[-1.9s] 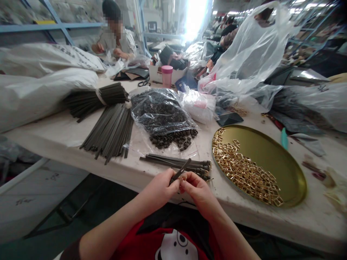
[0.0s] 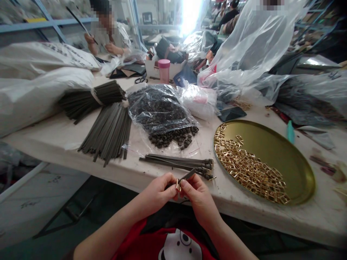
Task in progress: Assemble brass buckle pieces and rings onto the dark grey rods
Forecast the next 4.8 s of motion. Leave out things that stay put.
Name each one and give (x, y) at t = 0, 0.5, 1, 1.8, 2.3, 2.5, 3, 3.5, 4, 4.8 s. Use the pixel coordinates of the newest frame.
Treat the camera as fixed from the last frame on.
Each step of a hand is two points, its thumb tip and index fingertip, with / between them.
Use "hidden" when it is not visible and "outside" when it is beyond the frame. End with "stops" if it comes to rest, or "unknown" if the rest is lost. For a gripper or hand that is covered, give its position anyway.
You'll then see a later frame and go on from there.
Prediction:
dark grey flat rod: (185, 178) (190, 185) (186, 203) (176, 190) (187, 206) (187, 207) (189, 203) (177, 201) (178, 194) (182, 209)
brass buckle: (178, 186) (180, 193) (176, 200) (178, 191) (184, 202) (185, 208) (185, 206) (183, 200) (182, 191) (181, 199)
left hand: (179, 187)/(179, 194) (179, 195)/(177, 201) (176, 203)/(171, 209) (177, 191)/(174, 197) (185, 202)/(179, 206) (187, 207)/(179, 210) (187, 209)/(184, 218) (183, 206)/(185, 207) (186, 201)/(187, 199) (179, 207)/(189, 203)
right hand: (182, 181)/(183, 182) (183, 190)/(181, 191) (190, 218)/(178, 199) (183, 203)/(179, 199) (186, 216)/(186, 214) (189, 209)/(197, 213) (186, 210)/(192, 201) (190, 201)/(183, 199) (186, 193)/(185, 192) (192, 207)/(183, 199)

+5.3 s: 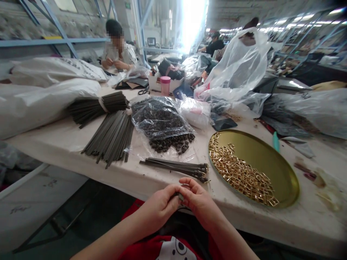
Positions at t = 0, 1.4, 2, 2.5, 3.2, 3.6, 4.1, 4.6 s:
dark grey flat rod: (179, 196) (181, 184) (179, 184) (174, 182) (177, 190) (175, 198) (174, 204) (173, 199)
brass buckle: hidden hidden (176, 181) (178, 176) (185, 187) (185, 195) (190, 206) (188, 199)
left hand: (182, 198)/(188, 198) (179, 186)/(180, 193) (180, 184)/(182, 176) (175, 185)/(178, 171) (179, 192)/(180, 182) (181, 201)/(187, 202) (178, 206)/(183, 210) (178, 201)/(180, 205)
right hand: (181, 189)/(181, 184) (184, 180)/(181, 183) (179, 187)/(178, 184) (180, 179)/(178, 178) (184, 190)/(186, 188) (184, 199)/(185, 193) (179, 210)/(179, 199) (181, 200)/(178, 196)

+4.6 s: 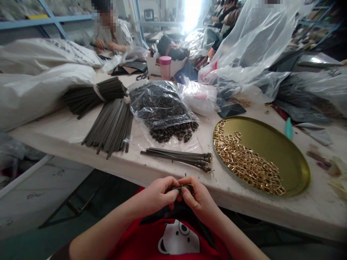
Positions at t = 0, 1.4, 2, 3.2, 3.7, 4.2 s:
dark grey flat rod: (175, 189) (178, 202) (180, 201) (169, 168) hidden hidden
brass buckle: (190, 189) (192, 201) (195, 199) (207, 171) hidden hidden
left hand: (179, 192)/(181, 196) (179, 208)/(185, 196) (177, 205)/(177, 217) (180, 171)/(184, 166) (138, 132)/(139, 130) (125, 125)/(122, 123)
right hand: (183, 190)/(179, 186) (185, 201)/(184, 201) (188, 200)/(188, 201) (209, 170)/(203, 167) (193, 165)/(197, 152) (197, 162)/(200, 152)

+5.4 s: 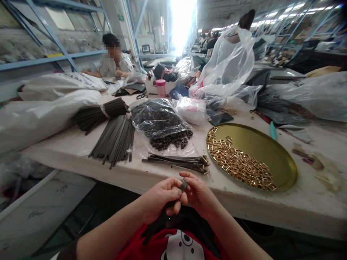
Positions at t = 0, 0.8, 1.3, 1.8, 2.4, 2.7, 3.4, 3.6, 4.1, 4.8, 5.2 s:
dark grey flat rod: (171, 201) (142, 158) (179, 192) (179, 185) (175, 175) (174, 175) (176, 182) (177, 187) (177, 189) (176, 174) (162, 157)
left hand: (186, 191)/(183, 192) (114, 139)/(113, 139) (183, 195)/(180, 195) (181, 186)/(180, 186) (173, 177)/(178, 179) (172, 177)/(177, 178) (173, 185)/(177, 186) (175, 189)/(179, 190) (170, 194)/(177, 189) (168, 181)/(170, 185) (159, 161)/(162, 163)
right hand: (185, 180)/(181, 175) (190, 187)/(186, 186) (188, 178)/(191, 192) (184, 176)/(185, 180) (178, 173)/(174, 177) (176, 173)/(172, 178) (179, 180)/(175, 185) (182, 186)/(177, 189) (183, 190)/(182, 195) (179, 178)/(184, 189) (174, 166)/(175, 171)

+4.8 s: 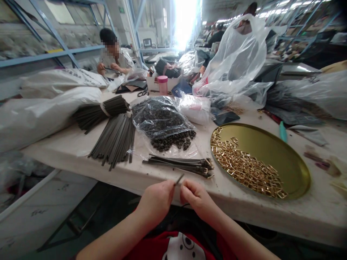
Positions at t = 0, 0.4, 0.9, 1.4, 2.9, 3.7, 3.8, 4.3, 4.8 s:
dark grey flat rod: (178, 180) (163, 161) (168, 158) (170, 159) (176, 178) (186, 188) (186, 188) (172, 163) (179, 161)
small dark ring: hidden hidden (182, 144) (179, 162) (180, 176) hidden hidden hidden hidden
left hand: (169, 186)/(171, 191) (160, 165)/(163, 167) (166, 162)/(168, 167) (175, 163)/(175, 166) (173, 181)/(170, 190) (180, 192)/(181, 187) (181, 192)/(181, 185) (171, 165)/(170, 178) (177, 162)/(176, 175)
right hand: (182, 185)/(186, 198) (177, 170)/(177, 175) (184, 149)/(183, 149) (180, 160)/(176, 159) (181, 174)/(180, 175) (177, 196)/(178, 192) (177, 195)/(175, 198) (220, 134)/(217, 134) (213, 142)/(213, 141)

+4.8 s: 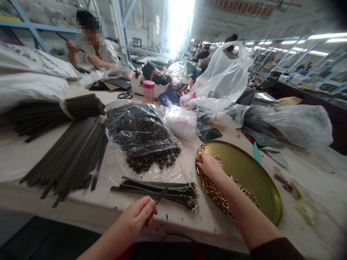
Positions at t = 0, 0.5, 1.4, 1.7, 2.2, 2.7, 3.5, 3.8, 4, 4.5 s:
dark grey flat rod: (160, 196) (162, 217) (153, 214) (154, 209) (154, 210) (158, 227) (158, 242) (165, 229) (166, 225) (168, 242)
brass buckle: (200, 158) (203, 160) (159, 220) (159, 216) (161, 217) (173, 229) (159, 243) (156, 234) (156, 229) (159, 247)
left hand: (158, 200)/(155, 216) (159, 225)/(156, 238) (156, 224)/(150, 237) (156, 217)/(151, 229) (157, 219)/(152, 230) (149, 242)/(147, 256) (153, 252)/outside (157, 246)/(156, 257) (155, 238)/(151, 249) outside
right hand: (198, 163)/(199, 162) (202, 164)/(200, 165) (160, 223)/(162, 224) (159, 216)/(163, 221) (159, 224)/(162, 218) (175, 239)/(177, 231) (164, 244)/(166, 236) (159, 235)/(163, 230) (160, 229)/(159, 227) (164, 242)/(166, 244)

